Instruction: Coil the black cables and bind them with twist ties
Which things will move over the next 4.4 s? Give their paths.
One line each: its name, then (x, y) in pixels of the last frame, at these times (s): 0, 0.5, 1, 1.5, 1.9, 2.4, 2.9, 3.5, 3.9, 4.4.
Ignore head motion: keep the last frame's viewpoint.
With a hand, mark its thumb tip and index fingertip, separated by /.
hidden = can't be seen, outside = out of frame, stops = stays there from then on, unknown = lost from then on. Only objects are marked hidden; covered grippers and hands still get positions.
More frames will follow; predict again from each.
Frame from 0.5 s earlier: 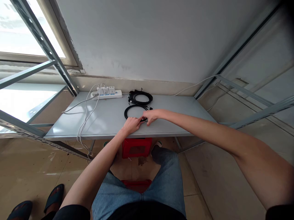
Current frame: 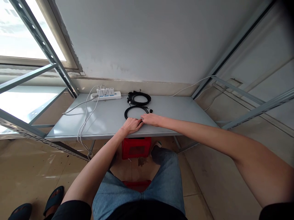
left hand: (143, 123)/(139, 124) (140, 122)/(138, 124) (137, 120)/(136, 123) (139, 120)/(136, 123) stops
right hand: (147, 121)/(147, 123) (145, 120)/(144, 122) (143, 120)/(142, 121) (143, 118)/(142, 120) (143, 121)/(143, 118) (143, 119)/(144, 122) (143, 118)/(141, 120) (142, 119)/(141, 120) (141, 118)/(142, 120) (144, 114)/(146, 117)

